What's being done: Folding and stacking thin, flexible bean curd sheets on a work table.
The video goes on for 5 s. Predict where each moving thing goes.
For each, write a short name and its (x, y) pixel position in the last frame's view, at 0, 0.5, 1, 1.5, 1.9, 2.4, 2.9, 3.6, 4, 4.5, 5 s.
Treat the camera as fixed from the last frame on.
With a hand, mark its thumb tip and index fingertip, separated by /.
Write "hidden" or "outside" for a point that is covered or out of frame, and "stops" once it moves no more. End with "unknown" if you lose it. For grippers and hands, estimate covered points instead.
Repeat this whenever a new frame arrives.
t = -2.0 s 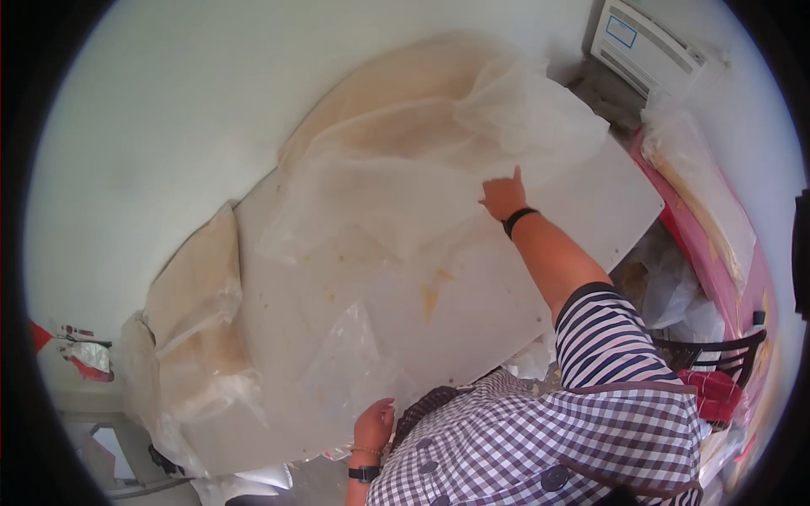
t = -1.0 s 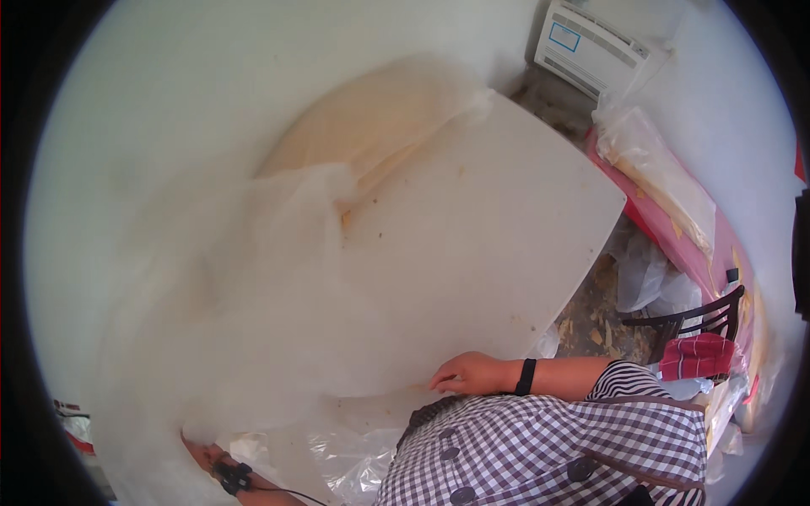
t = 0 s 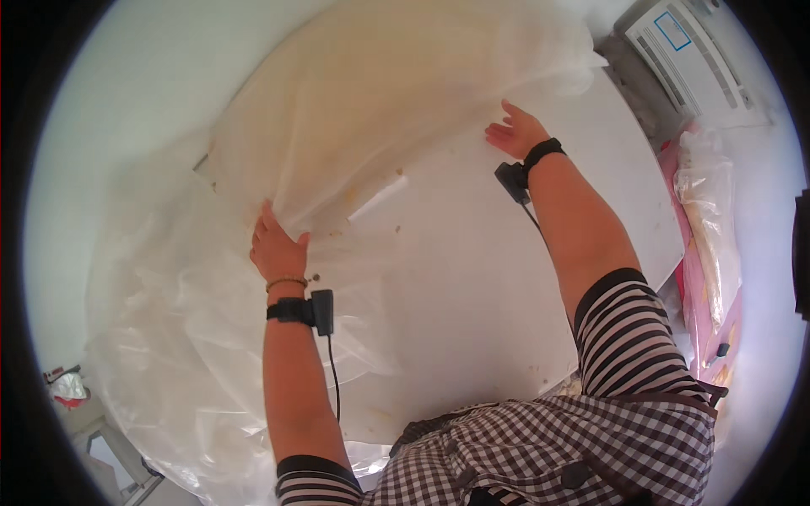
stack of yellow bean curd sheets: (380, 89) (368, 98) (380, 110) (411, 104) (453, 160) (505, 162) stops
translucent plastic wrapping: (392, 101) (382, 108) (395, 116) (425, 119) (470, 182) (506, 177) (540, 102) (537, 141) (548, 147) (568, 105) (590, 145)
left hand: (295, 231)/(267, 208) (281, 239)/(278, 235) (287, 237)/(281, 235) (286, 256)/(283, 250) (288, 281)/(293, 270) (280, 241)/(283, 230) (358, 132)/(352, 106) (480, 144)/(470, 136) (455, 273)/(433, 270) (505, 195)/(523, 162) (512, 174)/(520, 154)
right hand: (502, 101)/(499, 116) (459, 109)/(455, 114) (473, 113)/(473, 113) (488, 172)/(488, 173) (510, 263)/(508, 265) (624, 237)/(611, 232) (537, 104)/(537, 92) (545, 143)/(539, 137) (533, 213)/(522, 214) (559, 110)/(551, 87) (522, 238)/(510, 228)

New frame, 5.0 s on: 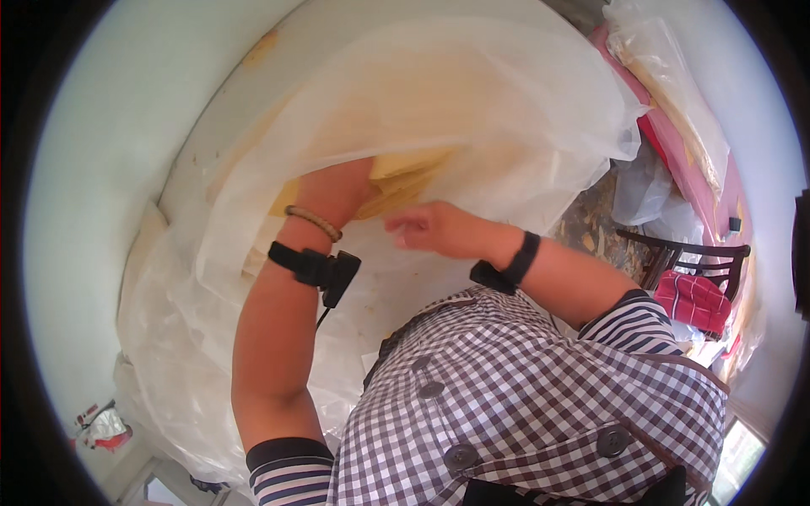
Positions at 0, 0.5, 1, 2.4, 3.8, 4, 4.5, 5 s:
translucent plastic wrapping: (418, 108) (418, 108) (399, 109) (373, 141) (445, 153) (421, 155) (359, 183) (331, 241)
left hand: (367, 171)/(365, 144) (380, 181)/(378, 151) (378, 251)/(375, 217) (384, 311)/(387, 294) (428, 246)/(430, 244) (419, 247)/(419, 246) (414, 264)/(419, 228) (192, 246)/(188, 236)
right hand: (399, 244)/(389, 233) (402, 160)/(396, 130) (427, 203)/(431, 207) (520, 218)/(504, 204) (478, 81)/(480, 67) (478, 87)/(476, 75) (464, 135)/(451, 119) (474, 256)/(461, 253)

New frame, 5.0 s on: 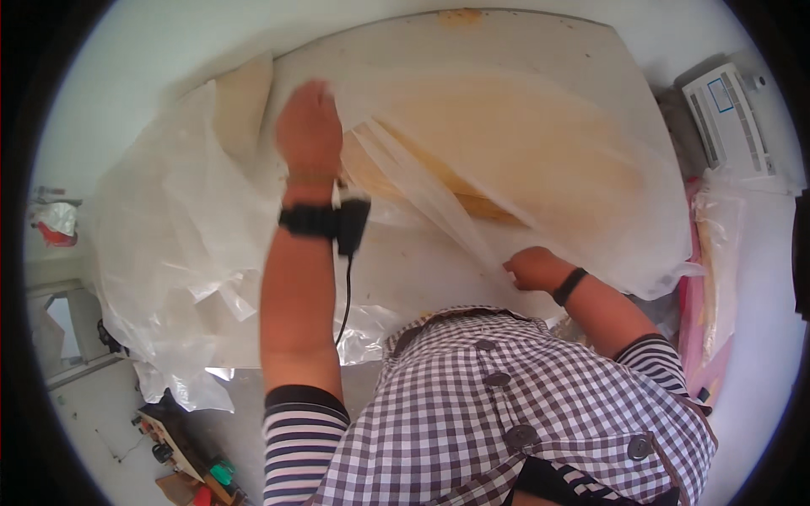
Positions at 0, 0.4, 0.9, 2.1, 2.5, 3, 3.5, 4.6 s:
stack of yellow bean curd sheets: (494, 145) (494, 145) (460, 138) (456, 135) (468, 142) (468, 142) (468, 142) (496, 160)
translucent plastic wrapping: (513, 171) (508, 152) (471, 150) (456, 151) (449, 108) (463, 155) (486, 140) (520, 172)
left hand: (322, 102)/(322, 93) (426, 202)/(441, 201) (327, 176)/(317, 171) (333, 272)/(331, 267) (344, 286)/(341, 277) (345, 283)/(341, 280) (432, 153)/(429, 139) (491, 162)/(499, 145)
right hand: (519, 279)/(508, 271) (431, 209)/(423, 197) (392, 174)/(392, 162) (408, 195)/(398, 169) unknown

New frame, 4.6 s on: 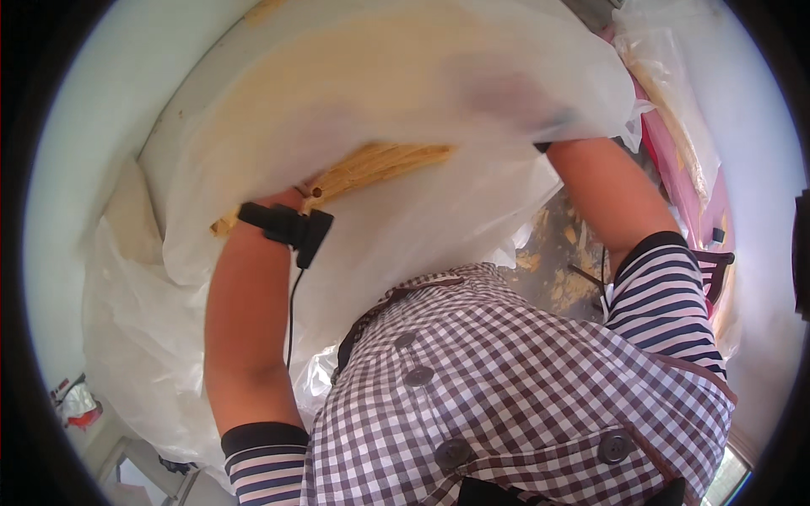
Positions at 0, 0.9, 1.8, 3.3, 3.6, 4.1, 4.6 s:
stack of yellow bean curd sheets: (373, 108) (362, 115) (367, 108) (310, 80) stops
translucent plastic wrapping: (399, 108) (399, 108) (401, 120) (379, 98) (365, 103) (388, 124) (380, 113)
left hand: (358, 116)/(360, 92) (357, 120)/(352, 94) (364, 152)/(355, 141) (228, 158)/(210, 156) (218, 153)/(201, 139) (201, 175)/(203, 149) (232, 178)/(229, 154)
right hand: (476, 81)/(468, 68) (445, 99)/(434, 62) (470, 146)/(466, 113) (433, 201)/(421, 154) (450, 119)/(432, 72) (441, 199)/(420, 155) (350, 152)/(324, 106)

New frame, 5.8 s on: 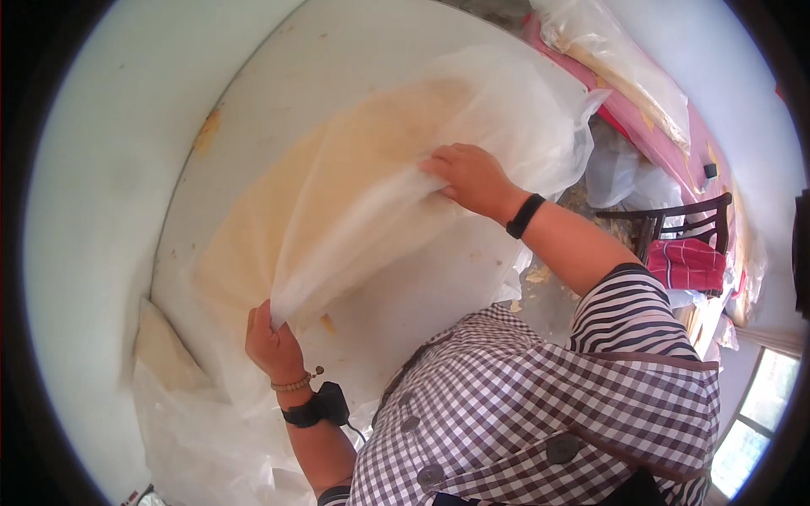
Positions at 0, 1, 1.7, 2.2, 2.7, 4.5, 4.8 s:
stack of yellow bean curd sheets: (342, 209) (322, 181) (437, 269) (512, 346) (563, 428) (620, 493) (620, 498)
translucent plastic wrapping: (386, 196) (372, 175) (485, 298) (544, 369) (566, 441) (628, 498) (626, 502)
left hand: (275, 316)/(274, 299) (274, 281)/(265, 281) (311, 309)/(309, 302) (357, 348)/(353, 337) (466, 419)/(461, 403) (632, 485)/(633, 482) (636, 489)/(637, 487)
right hand: (441, 194)/(430, 171) (385, 185)/(392, 173) (474, 343)/(476, 340) (520, 403)/(518, 398) (541, 460)/(540, 454) outside outside

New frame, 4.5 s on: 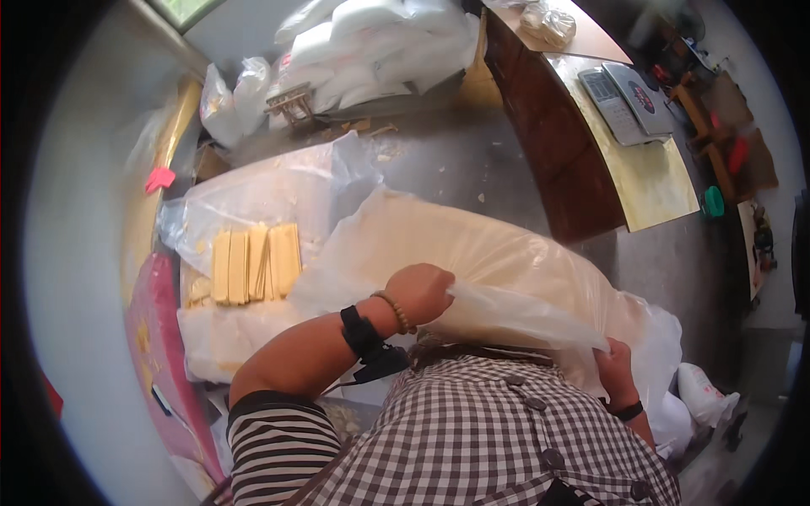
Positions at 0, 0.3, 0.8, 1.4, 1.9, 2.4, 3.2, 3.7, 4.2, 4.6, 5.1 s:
stack of yellow bean curd sheets: (487, 266) (495, 190) (444, 135) (247, 132) (260, 184) (285, 186) (285, 186) hidden hidden hidden hidden
translucent plastic wrapping: (487, 285) (491, 217) (449, 167) (264, 139) (274, 206) (312, 232) (355, 145) stops
small folded bean curd piece: hidden hidden hidden hidden hidden (503, 305) (503, 305) (503, 305) (503, 305) (505, 313) (523, 334)
left hand: (448, 298)/(441, 292) (447, 198)/(442, 194) (380, 128)/(377, 126) (190, 140)/(190, 141) (219, 231)/(220, 230) (219, 264)/(217, 265) (386, 167)/(389, 170) (452, 222)/(448, 219) (476, 286)/(475, 284) (494, 305)/(491, 304) (522, 301)/(528, 303)
right hand: (593, 348)/(589, 353) (578, 282)/(572, 285) (535, 209)/(527, 208) (281, 112)/(286, 118) (286, 200)/(288, 198) (427, 230)/(427, 238) (427, 361)/(422, 359) (438, 335)/(448, 340) (428, 348)/(437, 348) (439, 351)/(445, 351) (508, 341)/(515, 343)

